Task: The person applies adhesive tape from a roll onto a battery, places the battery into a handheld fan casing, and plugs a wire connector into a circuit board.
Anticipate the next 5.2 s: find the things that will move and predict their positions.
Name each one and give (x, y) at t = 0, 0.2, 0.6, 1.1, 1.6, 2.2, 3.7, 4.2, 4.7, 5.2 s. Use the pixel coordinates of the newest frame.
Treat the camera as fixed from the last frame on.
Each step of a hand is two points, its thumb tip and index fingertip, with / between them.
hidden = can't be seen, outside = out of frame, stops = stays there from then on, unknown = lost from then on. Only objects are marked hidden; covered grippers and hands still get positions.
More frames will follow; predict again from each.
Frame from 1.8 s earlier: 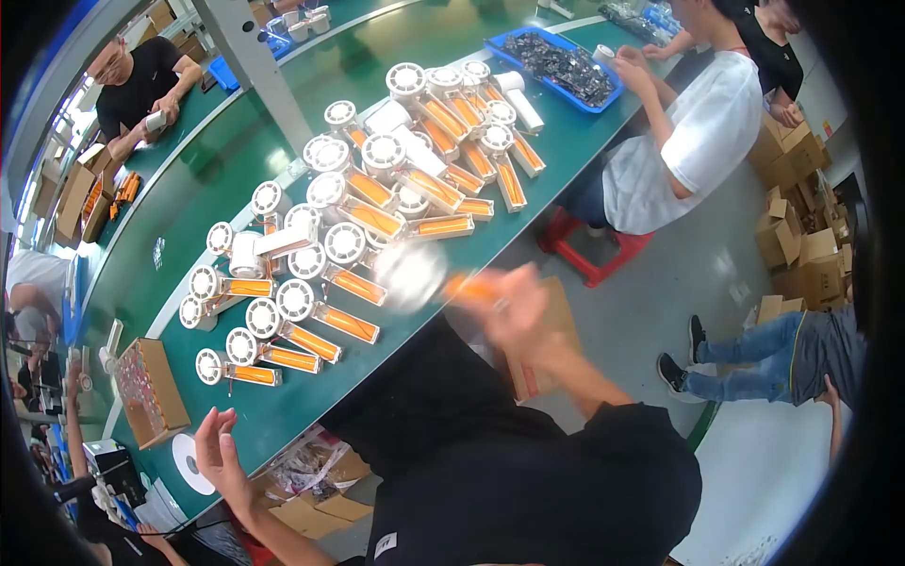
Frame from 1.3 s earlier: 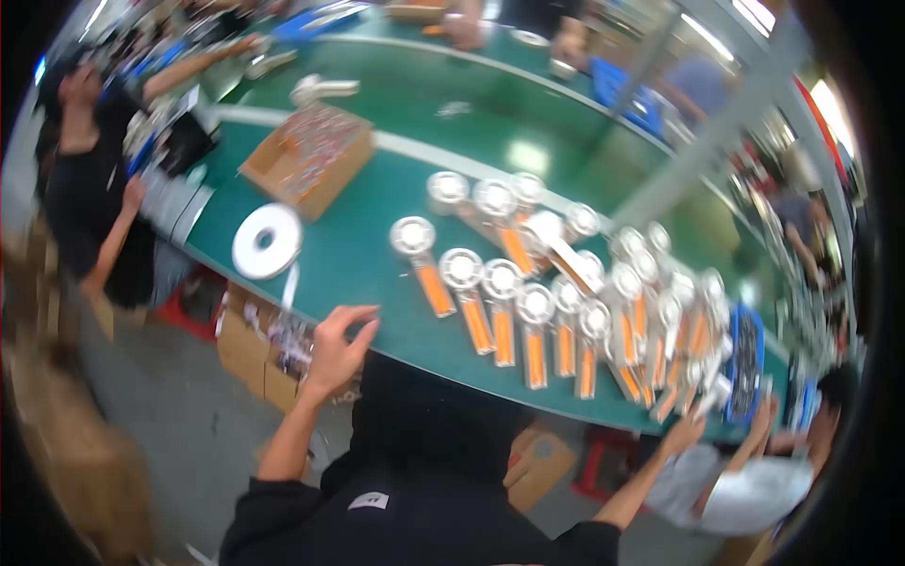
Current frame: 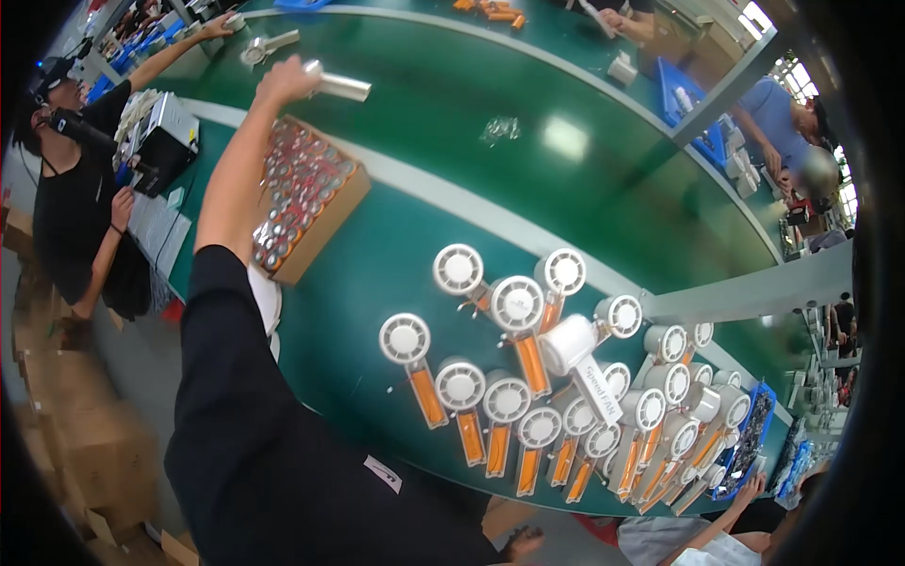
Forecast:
white handheld fan casing: (332, 82) (317, 65) (314, 393) (332, 383) stops
orange cylindrical battery: hidden hidden hidden hidden hidden hidden hidden (203, 202) (351, 484) (388, 496)
white adhesive tape roll: (264, 300) (264, 300) (264, 300) (264, 300) (264, 300) (264, 300) (264, 300) (264, 300) (264, 300) (236, 312)
left hand: (320, 75)/(295, 67) (294, 63)/(272, 42) (299, 373)/(284, 339) (234, 172)/(235, 164) (265, 160)/(257, 161) (265, 160)/(257, 160) (263, 163)/(259, 155) (171, 197)/(182, 180) (316, 474)/(318, 438) (242, 373)/(235, 340)
right hand: (530, 526)/(535, 528) (496, 507)/(501, 504) (465, 498)/(469, 486) (449, 504)/(455, 488) (502, 483)/(498, 482) (489, 511)/(484, 510) (478, 529)/(472, 528) (436, 528)/(439, 522) (353, 492)/(344, 454) (390, 506)/(381, 485)

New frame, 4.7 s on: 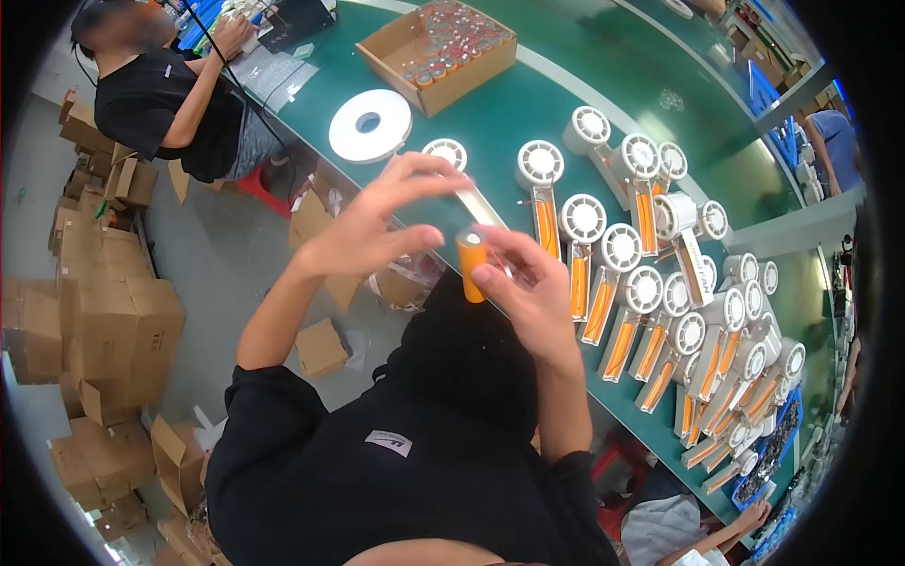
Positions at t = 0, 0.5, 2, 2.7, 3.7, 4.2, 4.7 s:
orange cylindrical battery: (472, 265) (485, 325) (563, 328) (561, 305) (582, 341) (602, 304) (573, 323)
white adhesive tape roll: (371, 126) (361, 128) (474, 268) (478, 261) (503, 286) (489, 287) (484, 287)
left hand: (439, 237)/(460, 193) (347, 184)/(359, 141) (456, 332)/(482, 293) (476, 333)/(489, 288) (511, 344)/(510, 295) (485, 355)/(494, 300) (447, 347)/(486, 307)
right hand: (475, 272)/(476, 227) (484, 340)/(482, 310) (546, 340)/(570, 301) (544, 317)/(563, 285) (551, 329)/(607, 323) (591, 315)/(632, 270) (571, 333)/(583, 272)

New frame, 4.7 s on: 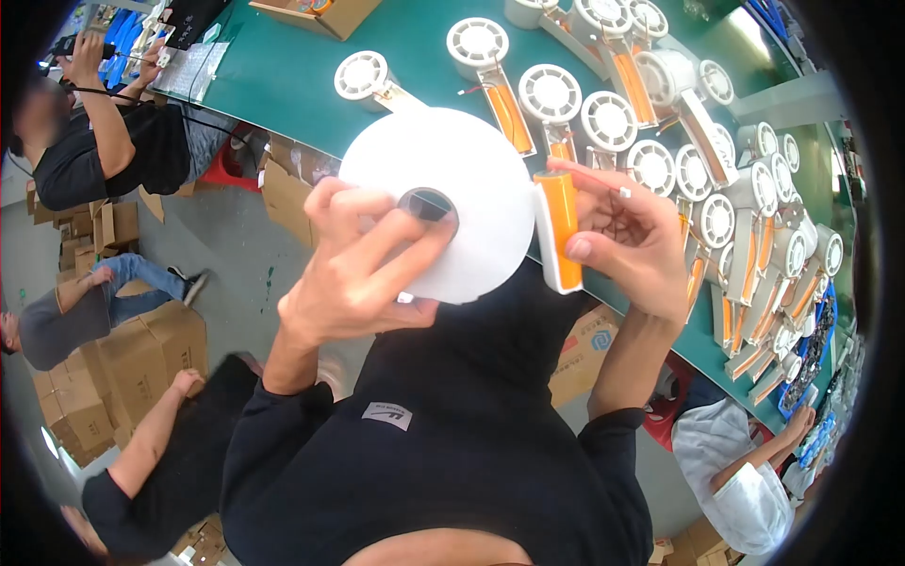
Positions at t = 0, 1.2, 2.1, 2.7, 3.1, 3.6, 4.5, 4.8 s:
white handheld fan casing: (380, 88) (380, 88) (496, 213) (497, 202) (502, 206) (510, 217) (517, 223) (518, 217)
orange cylindrical battery: (560, 231) (553, 217) (602, 282) (577, 268) (541, 244) (539, 249) (541, 242) (541, 237)
white adhesive tape roll: (436, 207) (293, 82) stops
left hand: (410, 292)/(438, 234) (304, 102)/(279, 70) (507, 205)/(493, 164) (509, 204)/(495, 167) (511, 208)/(496, 169) (513, 222)/(500, 162) (507, 222)/(506, 193) (510, 228)/(513, 186)
right hand: (560, 245)/(557, 157) (532, 233)/(567, 156) (570, 292)/(612, 255) (553, 281)/(576, 243) (547, 274)/(547, 225) (556, 289)/(557, 261) (564, 289)/(557, 267) (553, 290)/(551, 270)

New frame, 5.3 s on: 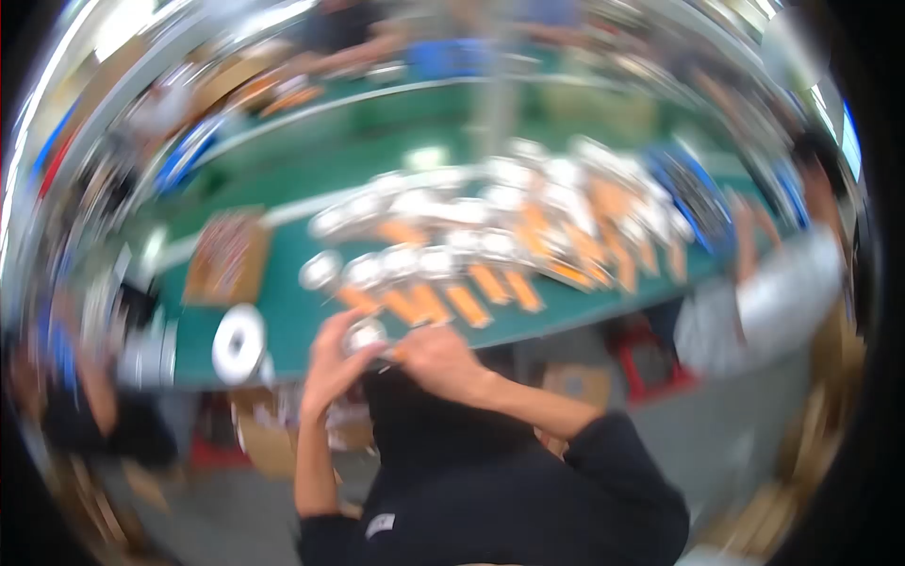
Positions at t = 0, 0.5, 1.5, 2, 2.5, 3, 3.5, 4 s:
white handheld fan casing: (382, 344) (605, 292) (685, 247) stops
orange cylindrical battery: (397, 352) (608, 315) (686, 260) stops
left hand: (374, 345)/(362, 310) (340, 329)/(335, 327) (338, 339)/(335, 334) (338, 339)/(330, 335) (336, 339)/(334, 334) (338, 338)/(338, 334) (331, 341)/(328, 338) (329, 341)/(328, 339)
right hand: (411, 365)/(406, 355) (599, 319)/(616, 307) (688, 269)/(705, 268) (412, 387)/(400, 365) (616, 234)/(664, 172) (672, 207)/(704, 161) (538, 148)/(540, 140) (686, 184)/(700, 195)

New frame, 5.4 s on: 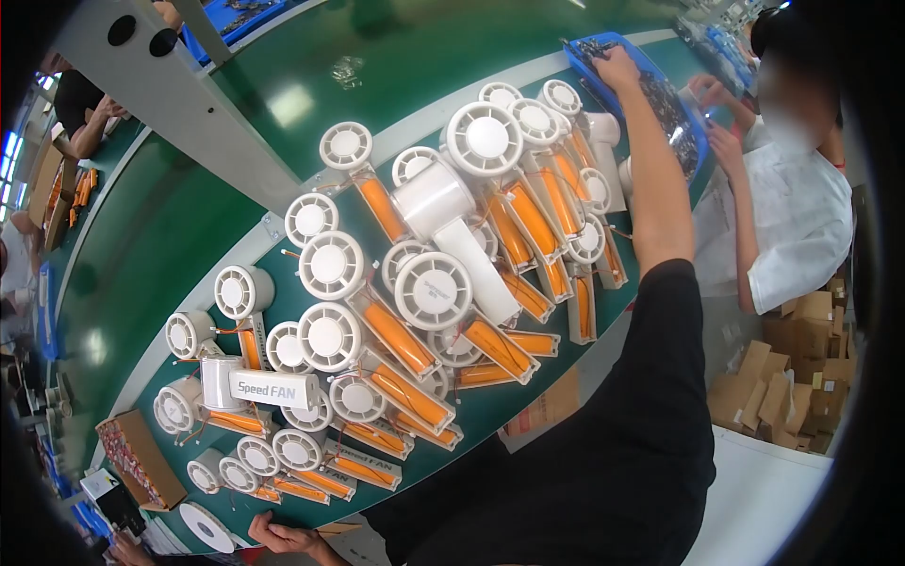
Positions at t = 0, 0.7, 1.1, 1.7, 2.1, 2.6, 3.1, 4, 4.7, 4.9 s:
black circuit board: hidden hidden (555, 352) (277, 529) (269, 550) (267, 565) outside (263, 541) (262, 533) (261, 532)
left hand: (269, 524)/(264, 516) (271, 522)/(267, 515) (262, 515)/(252, 514) (207, 483)/(184, 464) (211, 513)/(190, 504) outside/(249, 554) outside (259, 544)/(246, 524) (260, 539)/(246, 514) (259, 540)/(248, 514)
right hand: (594, 58)/(605, 50) (646, 19)/(661, 25) (563, 366)/(596, 350) (287, 525)/(277, 525) (282, 544)/(277, 562) (283, 558)/(260, 563) (288, 564)/(258, 550) (250, 513)/(235, 520) stops

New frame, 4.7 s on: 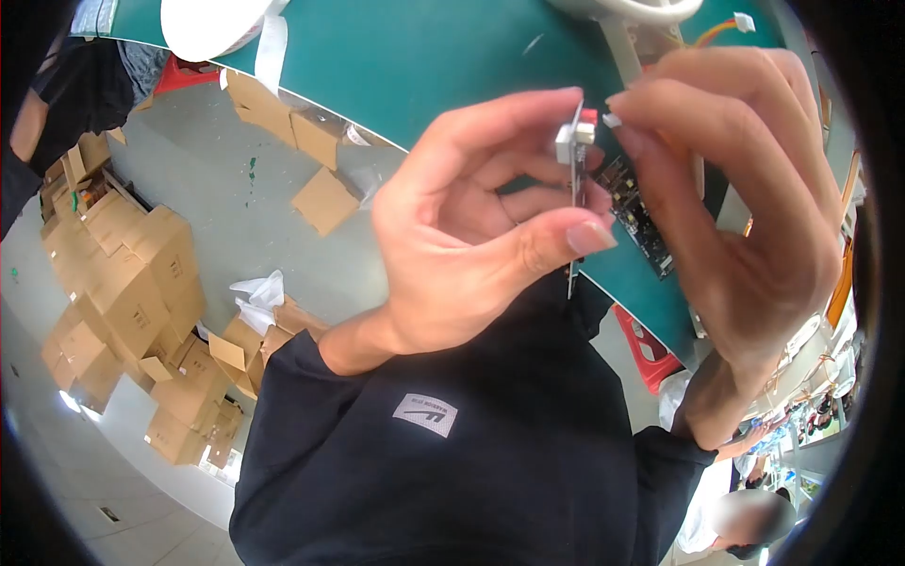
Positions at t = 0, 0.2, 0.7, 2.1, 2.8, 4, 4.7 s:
black circuit board: (577, 191) (579, 191) (580, 185) (577, 195) (566, 192) (576, 193) (577, 209)
left hand: (599, 230)/(530, 66) (608, 237)/(533, 72) (609, 246)/(525, 75) (591, 239)/(545, 82) (581, 213)/(528, 78) (589, 217)/(544, 74) (589, 214)/(554, 76)
right hand: (649, 133)/(641, 110) (655, 130)/(644, 107) (648, 132)/(640, 109) (656, 132)/(665, 106) (634, 135)/(639, 108) (643, 139)/(658, 110) (642, 146)/(659, 129)

